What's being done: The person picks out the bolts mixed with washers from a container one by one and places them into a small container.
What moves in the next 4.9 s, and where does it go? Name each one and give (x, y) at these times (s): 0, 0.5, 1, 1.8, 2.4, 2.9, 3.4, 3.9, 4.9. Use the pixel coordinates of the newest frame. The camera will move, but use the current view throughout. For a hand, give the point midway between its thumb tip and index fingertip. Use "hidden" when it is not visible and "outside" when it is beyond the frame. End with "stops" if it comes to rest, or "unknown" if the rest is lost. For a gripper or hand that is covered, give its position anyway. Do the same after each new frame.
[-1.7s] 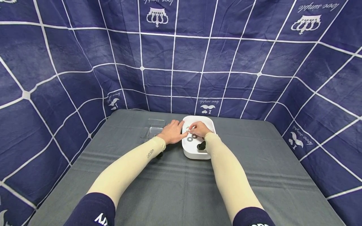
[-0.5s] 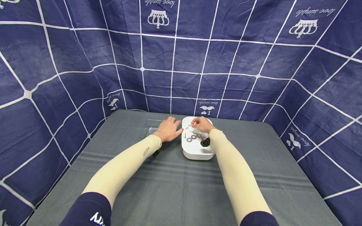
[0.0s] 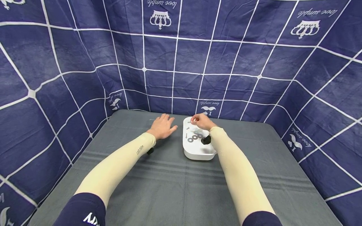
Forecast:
small silver bolt: (189, 122) (184, 119) (178, 119) (169, 120) (163, 122) (160, 123) (158, 125) (152, 130) hidden
left hand: (173, 123) (165, 122) (159, 121) (149, 122) (145, 125) (145, 126) (145, 126) (145, 126) (159, 123)
right hand: (190, 123) (184, 120) (178, 119) (168, 121) (163, 122) (159, 123) (156, 125) (160, 123) (178, 123)

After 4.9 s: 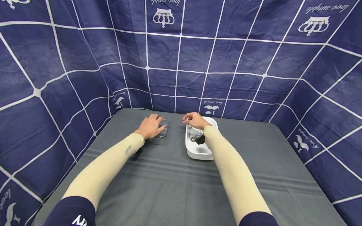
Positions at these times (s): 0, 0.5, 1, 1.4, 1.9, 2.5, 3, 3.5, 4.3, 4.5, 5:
left hand: (161, 122) (171, 122) (178, 123) (184, 125) (187, 127) stops
right hand: (181, 122) (188, 123) (192, 125) (193, 126) (193, 127) (191, 128) stops

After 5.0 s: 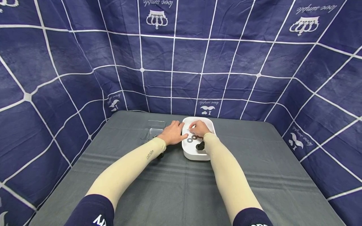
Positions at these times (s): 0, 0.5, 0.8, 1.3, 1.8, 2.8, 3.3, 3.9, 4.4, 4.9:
small silver bolt: (188, 129) (190, 128) (189, 126) (189, 123) (184, 120) (169, 119) (163, 121) (160, 121) (158, 124) hidden
left hand: (184, 129) (183, 129) (181, 128) (174, 126) (165, 124) (150, 124) (145, 126) stops
right hand: (188, 131) (189, 128) (188, 127) (187, 123) (182, 120) (166, 119) (161, 120) (157, 122) (155, 123) (160, 123)

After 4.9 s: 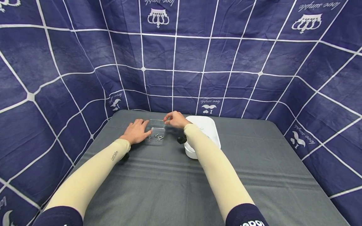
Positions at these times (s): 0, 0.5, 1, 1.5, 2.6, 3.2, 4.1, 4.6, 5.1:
left hand: (146, 126) (146, 126) (150, 124) (157, 123) (173, 124) (180, 128) (186, 131) stops
right hand: (161, 122) (169, 122) (177, 122) (184, 123) (190, 127) (190, 129) (187, 133) (186, 135) (187, 136)

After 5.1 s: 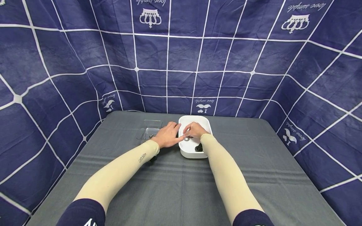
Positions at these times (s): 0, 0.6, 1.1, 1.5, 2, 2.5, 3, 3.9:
small silver bolt: (183, 134) (183, 134) (184, 132) (185, 130) (185, 125) (181, 120) (174, 117) (161, 120)
left hand: (180, 131) (180, 131) (180, 131) (180, 131) (177, 128) (165, 123) (155, 122) (143, 124)
right hand: (182, 136) (184, 136) (185, 135) (186, 133) (186, 127) (182, 122) (175, 120) (163, 122)

